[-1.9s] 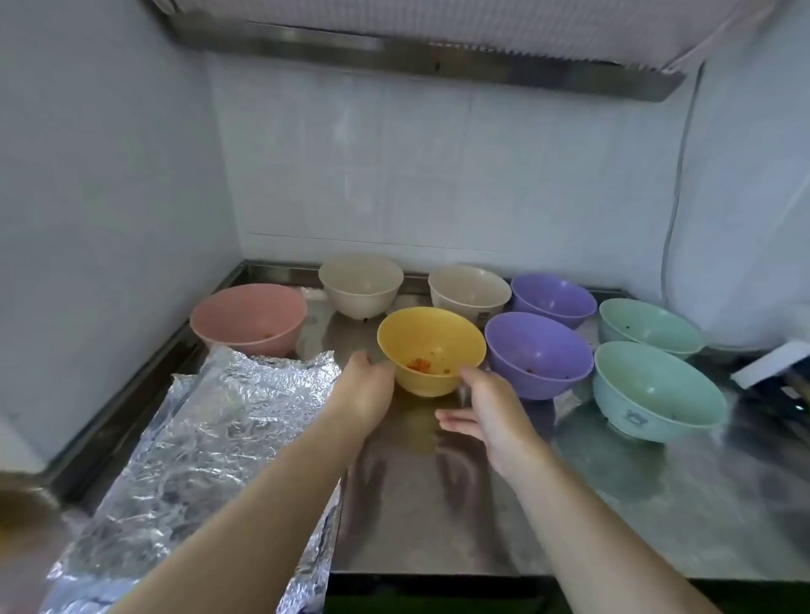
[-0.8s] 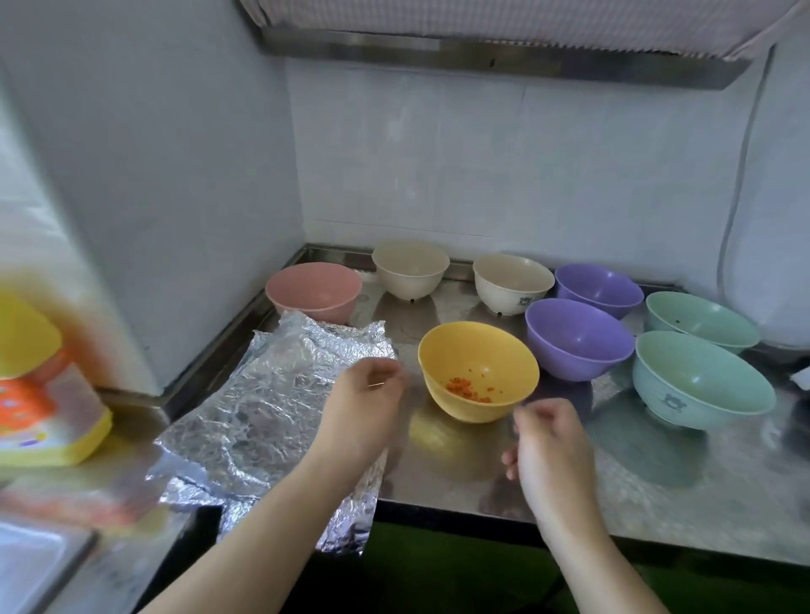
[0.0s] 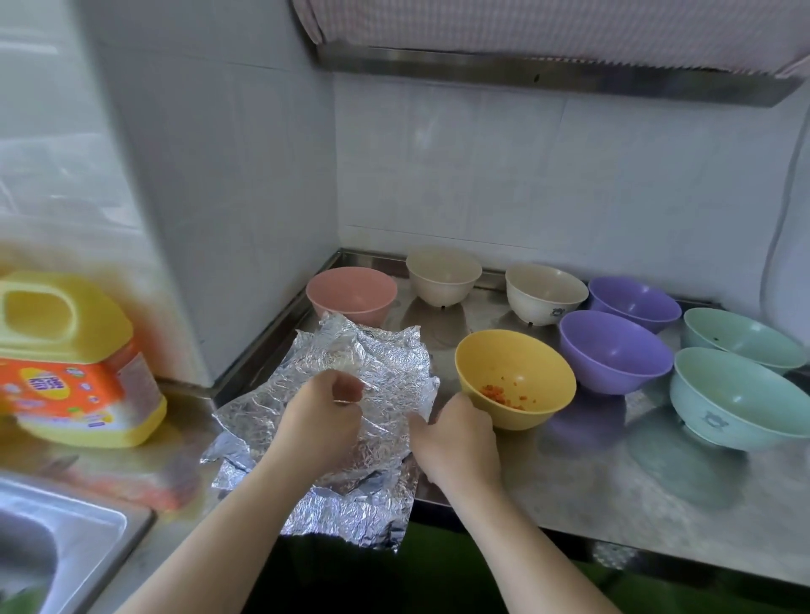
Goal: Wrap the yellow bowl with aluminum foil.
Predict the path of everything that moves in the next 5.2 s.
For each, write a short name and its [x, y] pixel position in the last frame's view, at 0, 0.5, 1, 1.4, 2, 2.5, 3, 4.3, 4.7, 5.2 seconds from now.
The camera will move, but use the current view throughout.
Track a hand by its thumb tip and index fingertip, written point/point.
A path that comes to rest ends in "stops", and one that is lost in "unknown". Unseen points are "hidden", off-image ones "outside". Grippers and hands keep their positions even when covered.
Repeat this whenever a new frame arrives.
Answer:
aluminum foil sheet: [367, 392] [361, 392] [450, 367] [516, 359] [516, 371] [518, 381] [536, 388] [515, 410] [518, 413] [522, 393]
left hand: [347, 407]/[361, 389] [324, 379]/[332, 357] [373, 335]/[356, 366] [435, 319]/[434, 356] [437, 331]/[438, 364] [451, 348]/[447, 374] [488, 350]/[501, 327] [518, 360]/[504, 342] [515, 374]/[496, 362] [528, 387]/[495, 341]
right hand: [409, 407]/[436, 424] [427, 368]/[428, 374] [526, 343]/[525, 341] [578, 362]/[591, 385] [586, 364]/[590, 399] [578, 373]/[587, 401] [584, 341]/[580, 339] [525, 369]/[517, 371] [524, 368]/[521, 350] [538, 387]/[551, 350]

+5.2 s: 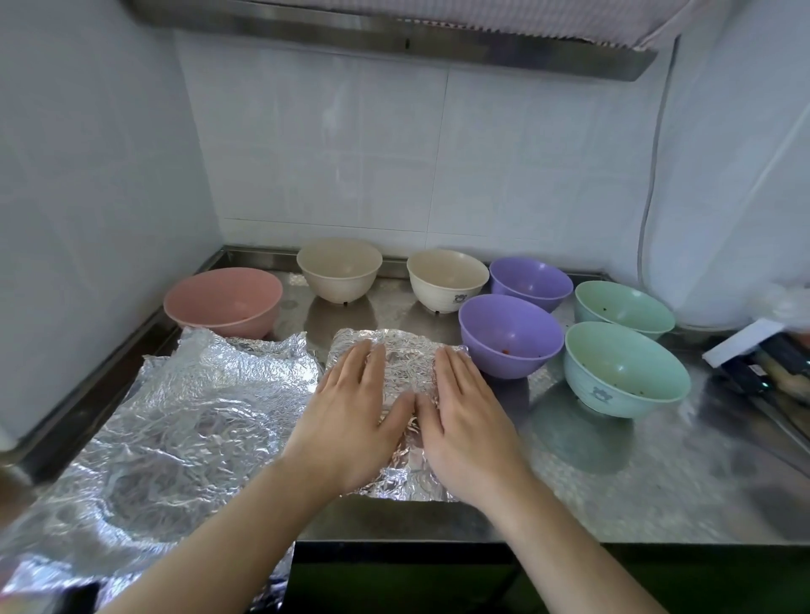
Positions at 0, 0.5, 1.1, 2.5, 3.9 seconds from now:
aluminum foil sheet: [405, 403] [393, 420] [415, 406] [425, 434] [419, 391]
left hand: [411, 394]/[382, 343] [429, 452]/[380, 343] [420, 402]/[377, 342] [408, 391]/[386, 350] [412, 396]/[380, 354]
right hand: [422, 392]/[442, 345] [385, 360]/[376, 335] [437, 361]/[442, 328] [410, 364]/[396, 347] [439, 389]/[445, 371]

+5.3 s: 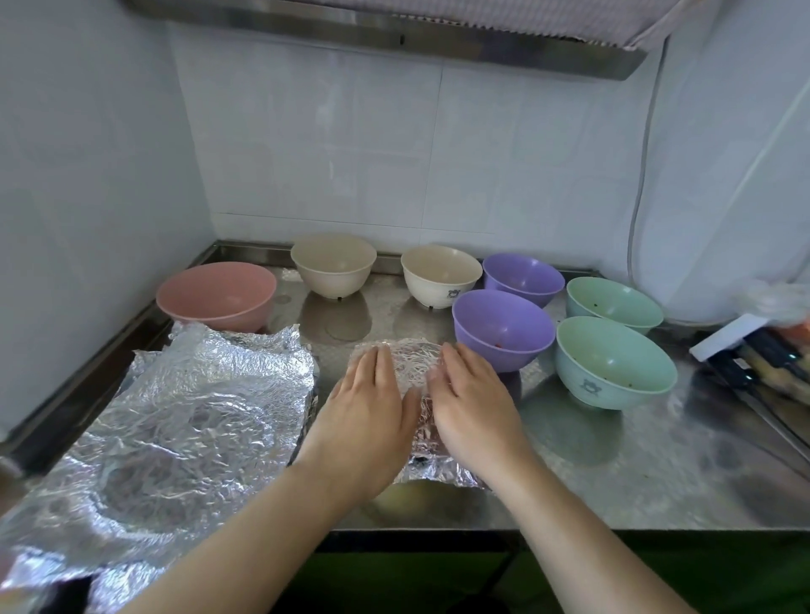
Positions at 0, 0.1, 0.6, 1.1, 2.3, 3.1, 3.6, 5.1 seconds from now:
yellow bowl: hidden hidden [420, 411] [426, 412] [423, 407] [418, 403] [409, 401] [409, 395]
aluminum foil sheet: [419, 395] [417, 399] [420, 401] [426, 401] [423, 394] [418, 390] [409, 389] [408, 383]
left hand: [420, 390]/[383, 343] [442, 418]/[390, 348] [442, 475]/[382, 340] [448, 478]/[386, 330] [462, 457]/[378, 334] [444, 466]/[377, 344] [455, 464]/[377, 337] [430, 440]/[361, 334]
right hand: [438, 398]/[433, 402] [427, 378]/[437, 345] [430, 480]/[453, 351] [427, 474]/[462, 346] [443, 449]/[467, 355] [453, 398]/[471, 341] [427, 390]/[448, 347] [435, 432]/[456, 351]

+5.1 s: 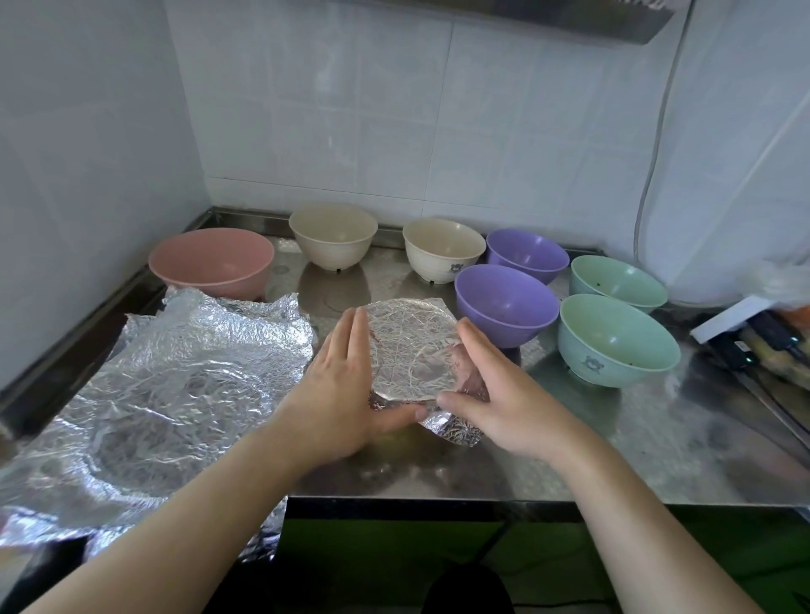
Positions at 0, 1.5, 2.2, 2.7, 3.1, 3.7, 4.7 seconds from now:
yellow bowl: [410, 366] [397, 355] [392, 353] [393, 353] [400, 350] [401, 350] [398, 363]
aluminum foil sheet: [410, 353] [397, 342] [392, 341] [394, 340] [400, 336] [401, 334] [398, 351]
left hand: [432, 411]/[362, 302] [402, 396]/[342, 287] [412, 396]/[324, 296] [433, 378]/[335, 288] [410, 386]/[339, 281] [414, 386]/[339, 294] [404, 375]/[335, 307]
right hand: [436, 403]/[459, 323] [414, 387]/[447, 313] [408, 406]/[458, 321] [415, 345]/[436, 304] [411, 370]/[451, 309] [404, 386]/[459, 304] [445, 359]/[465, 320]

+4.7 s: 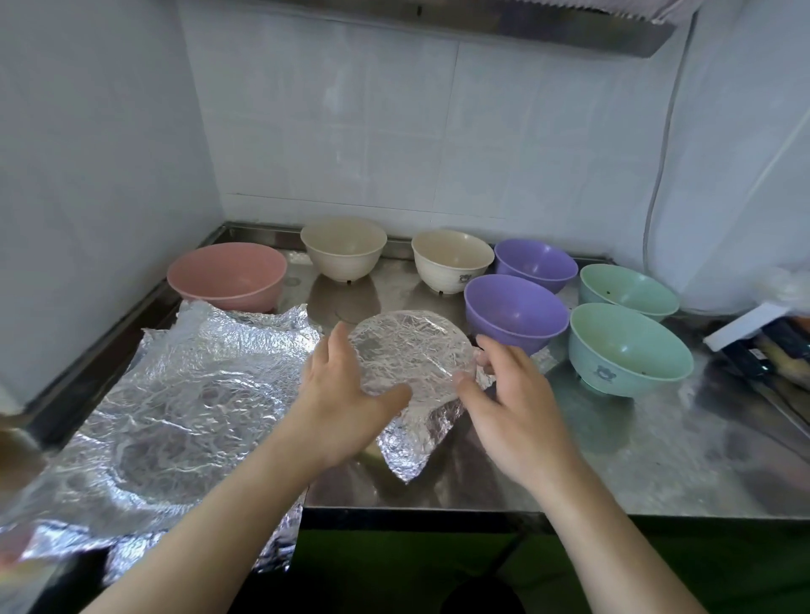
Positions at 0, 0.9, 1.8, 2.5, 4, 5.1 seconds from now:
left hand: [417, 386]/[348, 319] [432, 427]/[355, 320] [428, 385]/[371, 321] [449, 425]/[368, 321] [454, 416]/[349, 321] [424, 381]/[368, 318]
right hand: [457, 371]/[476, 331] [422, 420]/[469, 328] [464, 362]/[466, 318] [444, 415]/[462, 337] [444, 411]/[463, 343] [424, 332]/[426, 304]

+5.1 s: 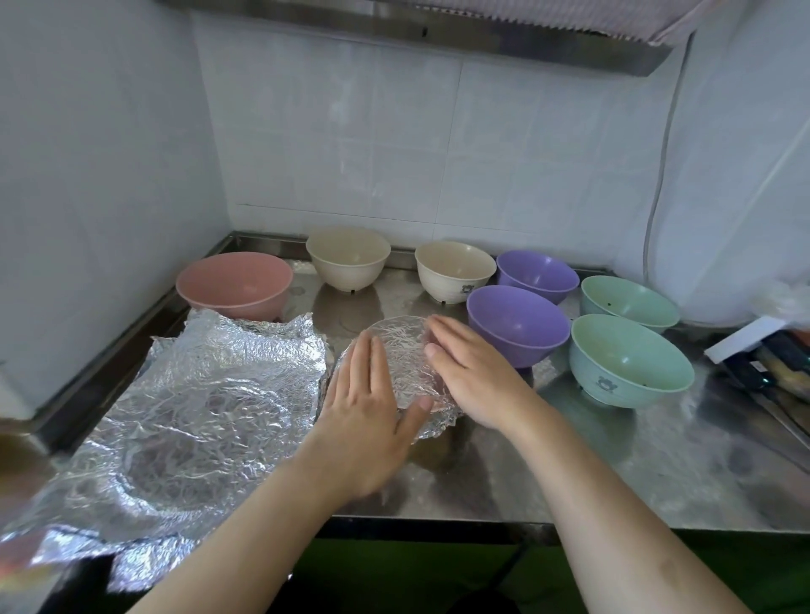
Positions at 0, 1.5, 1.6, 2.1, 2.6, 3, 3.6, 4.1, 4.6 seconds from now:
yellow bowl: [405, 379] [415, 383] [412, 382] [410, 388] [408, 389] [420, 390] stops
aluminum foil sheet: [405, 366] [415, 370] [412, 371] [410, 377] [408, 377] [420, 377] stops
left hand: [427, 389]/[373, 328] [445, 433]/[355, 318] [457, 430]/[365, 316] [447, 435]/[364, 319] [453, 439]/[361, 327] [441, 446]/[358, 319] [438, 458]/[361, 317] [441, 440]/[376, 334] [461, 437]/[367, 324]
right hand: [428, 342]/[429, 314] [437, 367]/[457, 312] [418, 352]/[428, 307] [429, 357]/[443, 338] [420, 375]/[437, 328] [446, 443]/[459, 340] [429, 446]/[462, 335] [461, 358]/[471, 328] [430, 379]/[454, 328]

